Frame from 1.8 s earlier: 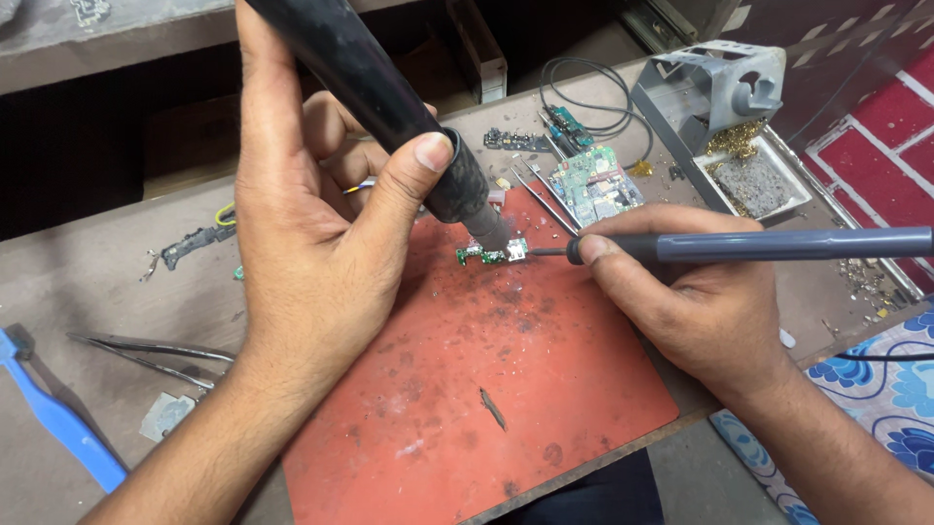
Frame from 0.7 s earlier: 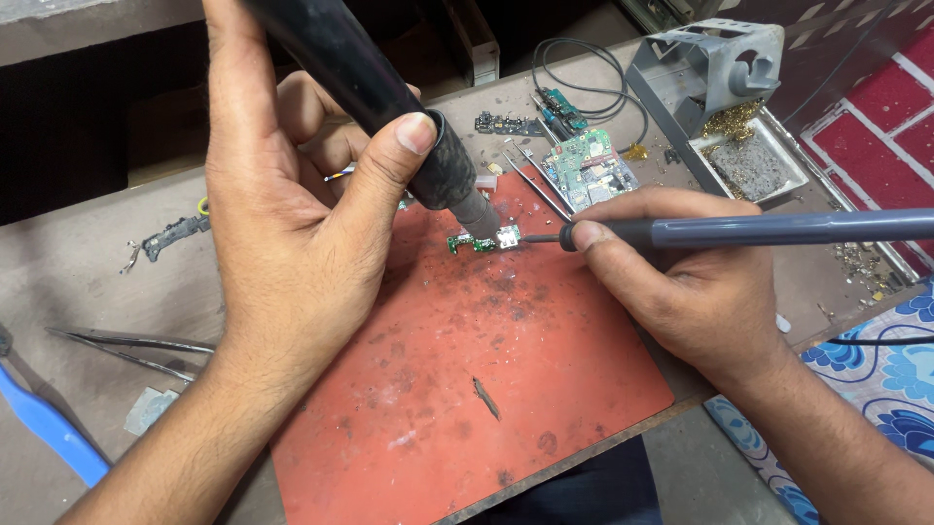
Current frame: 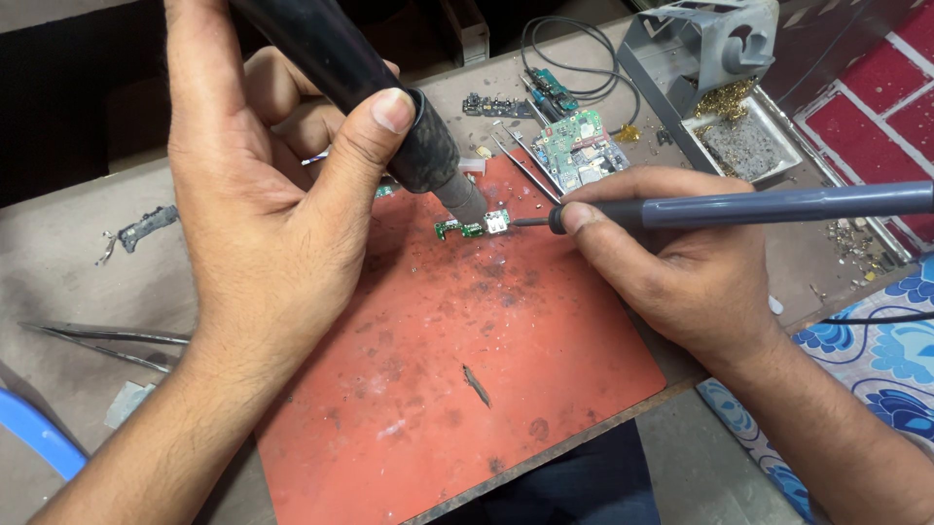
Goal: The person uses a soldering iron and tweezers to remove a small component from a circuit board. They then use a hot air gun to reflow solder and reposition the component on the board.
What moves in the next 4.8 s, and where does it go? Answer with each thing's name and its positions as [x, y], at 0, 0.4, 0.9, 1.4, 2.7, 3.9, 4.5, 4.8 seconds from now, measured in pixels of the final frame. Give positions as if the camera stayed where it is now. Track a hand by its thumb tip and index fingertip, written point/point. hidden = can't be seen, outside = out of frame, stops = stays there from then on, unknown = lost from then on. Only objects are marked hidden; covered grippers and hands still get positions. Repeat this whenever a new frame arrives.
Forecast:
blue-grey soldering iron: [730, 210] [730, 210] [730, 212] [729, 212] [730, 212] [730, 213] [736, 216] [753, 209]
left hand: [395, 96]/outside [399, 86]/outside [395, 92]/outside [394, 92]/outside [392, 91]/outside [391, 94]/outside [389, 95]/outside [375, 109]/outside
right hand: [583, 215]/[572, 207] [578, 214]/[575, 203] [579, 216]/[572, 203] [579, 215]/[571, 204] [578, 216]/[572, 202] [575, 219]/[570, 206] [583, 210]/[580, 197] [592, 200]/[603, 183]

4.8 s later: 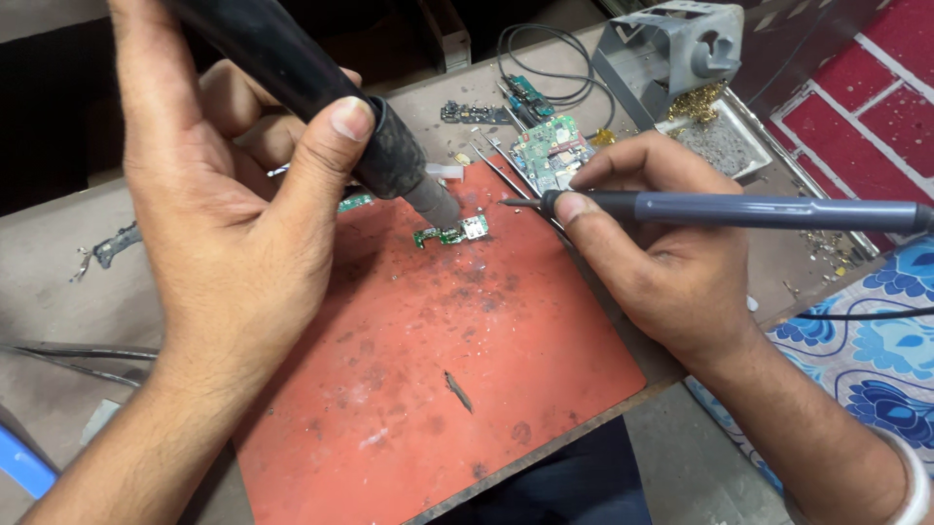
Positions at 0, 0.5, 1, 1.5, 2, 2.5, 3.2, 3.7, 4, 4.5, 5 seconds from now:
black hot air gun: [306, 82] [263, 67] outside outside outside outside outside [228, 16] [232, 45] [253, 69] [263, 85]
blue-grey soldering iron: [722, 210] [865, 182] outside outside [803, 70] stops
straight metal tweezers: [522, 185] [522, 185] [522, 185] [522, 185] [522, 185] [524, 185] [597, 127] [540, 103] [568, 106] [535, 153] [526, 157]
left hand: [346, 118]/outside [304, 90]/[277, 60] outside outside outside [384, 19]/outside [289, 4]/outside [273, 59]/outside [285, 87]/outside [309, 95]/outside [312, 113]/outside
right hand: [568, 203]/[578, 187] [730, 135]/[710, 133] outside/[883, 28] [723, 7]/[742, 40] [684, 104]/[734, 144] [553, 230]/[575, 226] [616, 112]/[618, 119] [522, 135]/[524, 123] [556, 133]/[557, 105] [544, 174]/[551, 140] [536, 185]/[544, 143]

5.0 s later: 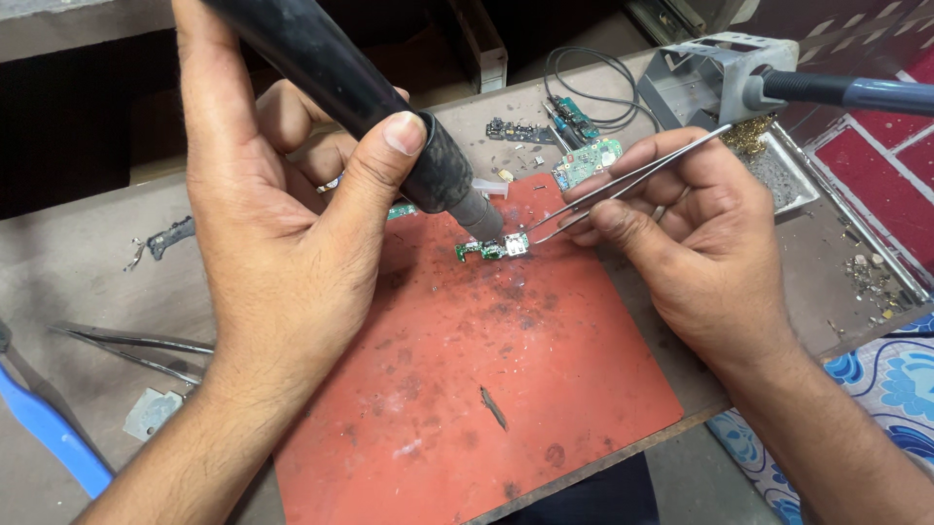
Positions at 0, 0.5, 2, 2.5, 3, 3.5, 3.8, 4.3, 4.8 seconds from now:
black hot air gun: [358, 96] [360, 100] [361, 101] [367, 111] [360, 108] [366, 107] [364, 107] [366, 109] [370, 112]
left hand: [405, 127]/outside [404, 137]/outside [411, 129]/outside [412, 143]/outside [413, 143]/outside [411, 146]/outside [407, 157]/[210, 13] [415, 140]/outside [418, 147]/outside

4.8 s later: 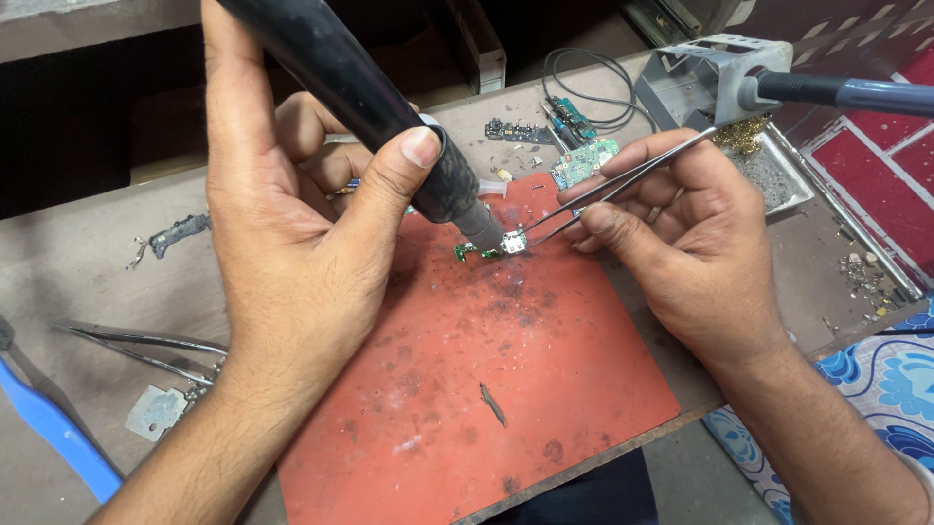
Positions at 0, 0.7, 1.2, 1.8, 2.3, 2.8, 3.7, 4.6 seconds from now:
straight metal tweezers: [617, 182] [619, 184] [620, 190] [617, 192] [620, 191] [618, 193] [618, 195] [616, 201]
left hand: [419, 140]/outside [413, 129]/outside [411, 126]/outside [413, 126]/outside [407, 129]/outside [411, 128]/outside [414, 129]/outside [409, 123]/outside
right hand: [597, 209]/[615, 164] [599, 207]/[618, 171] [597, 213]/[616, 177] [596, 213]/[614, 180] [594, 219]/[617, 178] [592, 221]/[614, 178] [590, 220]/[613, 182] [589, 224]/[612, 190]

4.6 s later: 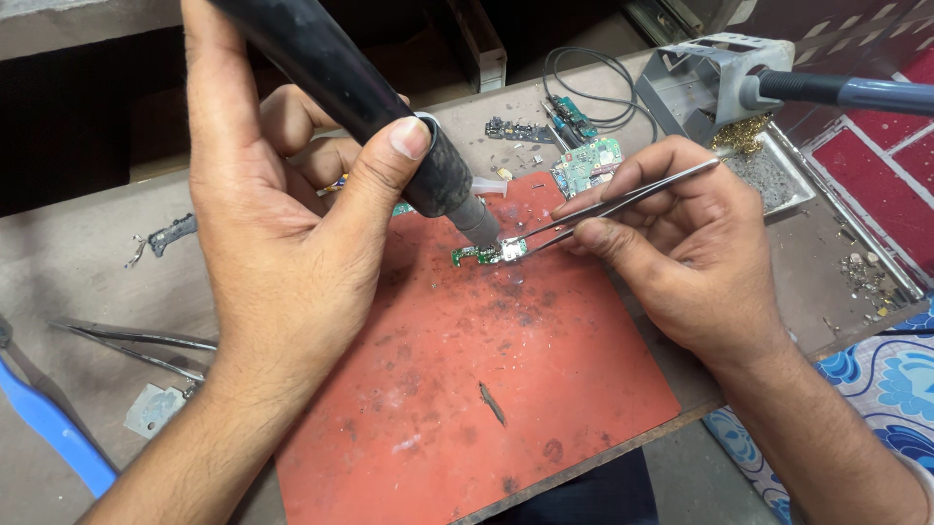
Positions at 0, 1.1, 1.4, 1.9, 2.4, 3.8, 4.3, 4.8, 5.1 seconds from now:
black hot air gun: [359, 99] [368, 105] [366, 103] [365, 105] [364, 106] [372, 105] stops

